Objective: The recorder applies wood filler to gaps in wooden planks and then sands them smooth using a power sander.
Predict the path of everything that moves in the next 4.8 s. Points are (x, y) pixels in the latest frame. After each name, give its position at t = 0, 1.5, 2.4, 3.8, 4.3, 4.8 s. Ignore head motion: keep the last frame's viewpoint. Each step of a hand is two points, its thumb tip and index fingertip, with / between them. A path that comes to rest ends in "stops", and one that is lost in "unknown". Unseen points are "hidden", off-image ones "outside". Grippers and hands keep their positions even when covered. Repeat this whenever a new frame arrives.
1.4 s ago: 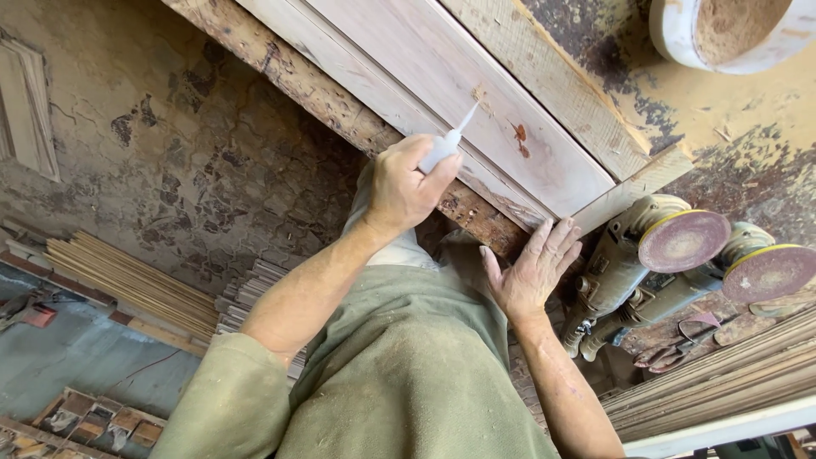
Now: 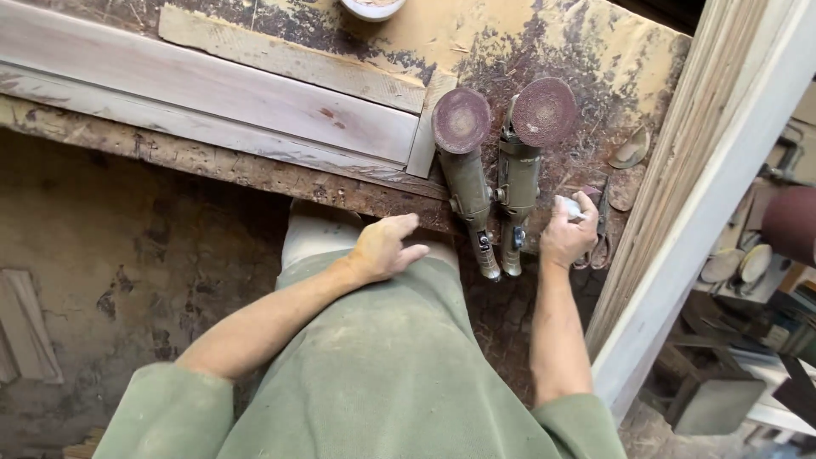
olive power sander with yellow-rimmed disc: (465, 179) (175, 218) (269, 164) (278, 154) (77, 177) (358, 204)
left hand: (426, 249)/(418, 223) (212, 299)/(202, 300) (262, 242)/(259, 251) (292, 226)/(296, 235) (131, 250)/(178, 282) (356, 287)/(344, 273)
right hand: (554, 198)/(577, 193) (133, 250)/(166, 222) (263, 183)/(267, 173) (299, 168)/(300, 157) (81, 204)/(106, 178) (344, 214)/(356, 199)

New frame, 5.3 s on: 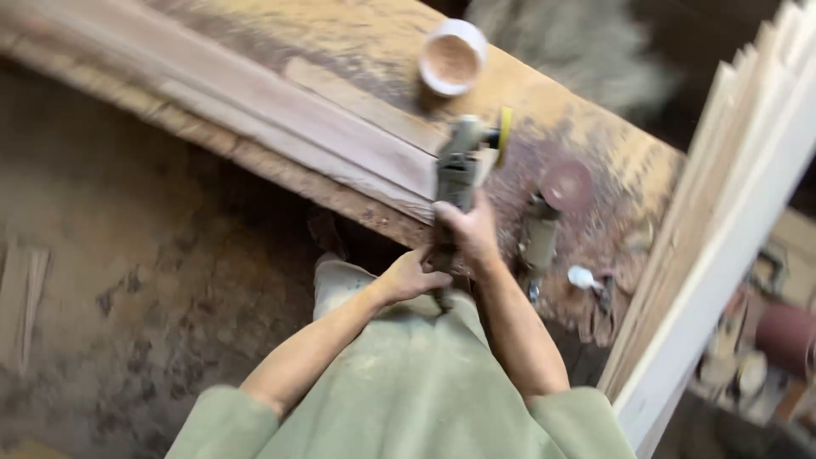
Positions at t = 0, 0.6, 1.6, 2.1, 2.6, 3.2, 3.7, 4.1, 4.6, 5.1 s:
olive power sander with yellow-rimmed disc: (456, 191) (532, 214) hidden hidden hidden (476, 197) stops
pale wooden plank with pinkish grain: (249, 96) (249, 96) (215, 108) (34, 100) outside outside outside outside stops
left hand: (460, 281)/(452, 258) (330, 316)/(327, 316) (129, 322)/(141, 323) (24, 134)/(30, 121) outside outside outside outside (184, 142)/(161, 107) unknown
right hand: (432, 209)/(453, 184) (479, 220)/(529, 205) (234, 122)/(267, 107) (137, 123)/(177, 111) outside (4, 89)/(42, 86) (145, 184)/(158, 194) (180, 254)/(186, 257) (279, 284)/(278, 285) (448, 332)/(461, 335)

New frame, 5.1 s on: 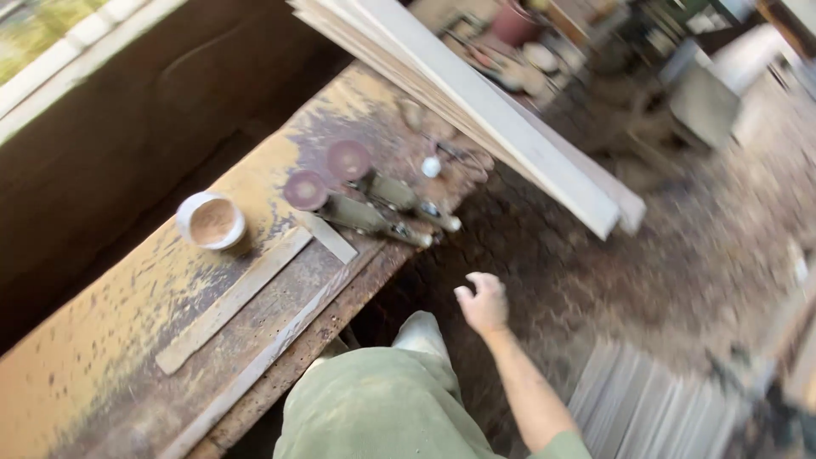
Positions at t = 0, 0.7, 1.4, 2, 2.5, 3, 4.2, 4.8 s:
small white glue bottle with nozzle: (431, 167) (431, 167) (431, 167) (431, 167) (431, 167) (431, 167) (359, 242) (214, 452)
pale whitish grooved wooden plank: (485, 108) (470, 93) (333, 196) (187, 431) (174, 435) (155, 444) (183, 409) (183, 409)
right hand: (459, 292)/(467, 279) (514, 184)/(545, 136) (467, 317)/(464, 266) (276, 420)/(227, 402) (245, 378)/(220, 375) (272, 361)/(260, 346) (325, 267)/(318, 250) (147, 319)/(147, 320)

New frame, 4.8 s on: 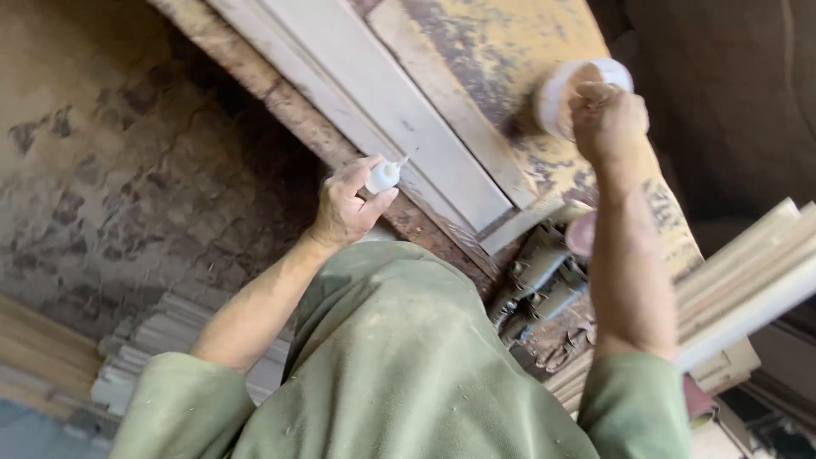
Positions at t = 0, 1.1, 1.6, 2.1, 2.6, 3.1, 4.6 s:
small white glue bottle with nozzle: (384, 176) (386, 141) (405, 149) (411, 147) (417, 147) (420, 149) (466, 192)
left hand: (397, 192)/(386, 168) (397, 154)/(385, 139) (410, 159)/(399, 154) (417, 154)/(399, 163) (422, 158)/(401, 169) (423, 159)/(404, 166) (455, 204)/(454, 186)
right hand: (577, 99)/(575, 96) (402, 173)/(447, 123) (428, 194)/(479, 153) (438, 207)/(491, 172) (437, 205)/(490, 171) (438, 204)/(494, 172) (585, 158)/(589, 159)

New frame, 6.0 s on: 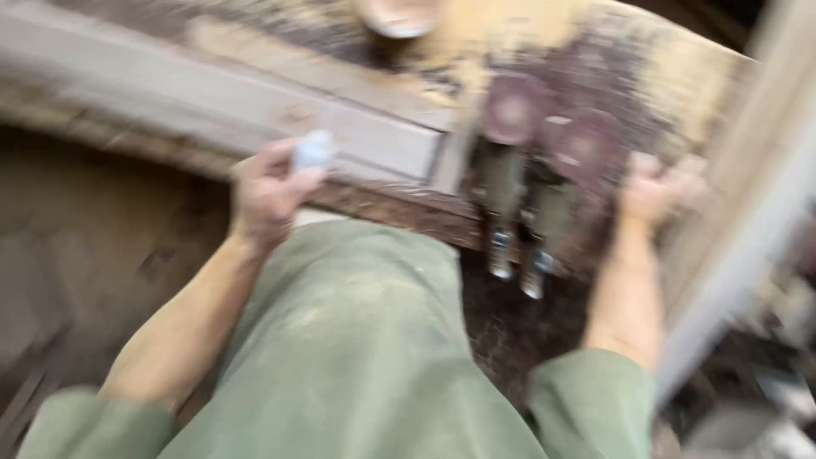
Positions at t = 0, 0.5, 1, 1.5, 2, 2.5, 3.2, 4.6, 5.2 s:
small white glue bottle with nozzle: (314, 152) (79, 105) (18, 19) (69, 93) (166, 155) (171, 150) (168, 146) outside outside
worn round sandpaper piece: hidden (334, 151) (257, 120) (248, 118) (315, 129) (334, 134) (336, 133) (63, 93) (53, 95)
left hand: (316, 178)/(310, 148) (96, 109)/(97, 122) (32, 23)/(29, 7) (85, 105)/(78, 93) (175, 158)/(167, 153) (174, 152)/(173, 171) (172, 149)/(169, 173) outside outside
right hand: (651, 159)/(677, 163) (319, 152)/(303, 134) (227, 129)/(211, 107) (219, 122)/(207, 109) (282, 136)/(277, 113) (313, 140)/(297, 117) (314, 141)/(297, 116) (29, 118)/outside (13, 121)/outside

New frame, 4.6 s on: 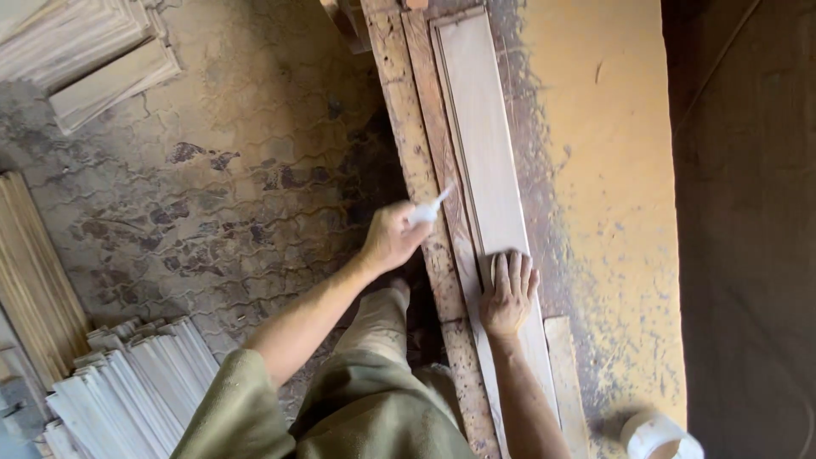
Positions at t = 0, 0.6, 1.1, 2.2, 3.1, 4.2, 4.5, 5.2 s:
small white glue bottle with nozzle: (425, 212) (394, 57) (415, 38) (526, 278) (432, 60) (403, 2) outside outside
worn round sandpaper piece: (505, 268) (505, 270) (504, 265) (543, 246) stops
left hand: (434, 227)/(417, 232) (396, 66)/(397, 54) (413, 44)/(411, 49) (522, 297)/(524, 272) (437, 80)/(432, 61) (404, 6)/outside outside outside/(423, 3)
right hand: (493, 283)/(498, 256) (486, 273)/(497, 246) (486, 263)/(497, 240) (675, 422)/(688, 412) (564, 155)/(564, 156) (435, 14)/outside (432, 62)/(450, 27) (440, 81)/(439, 59)

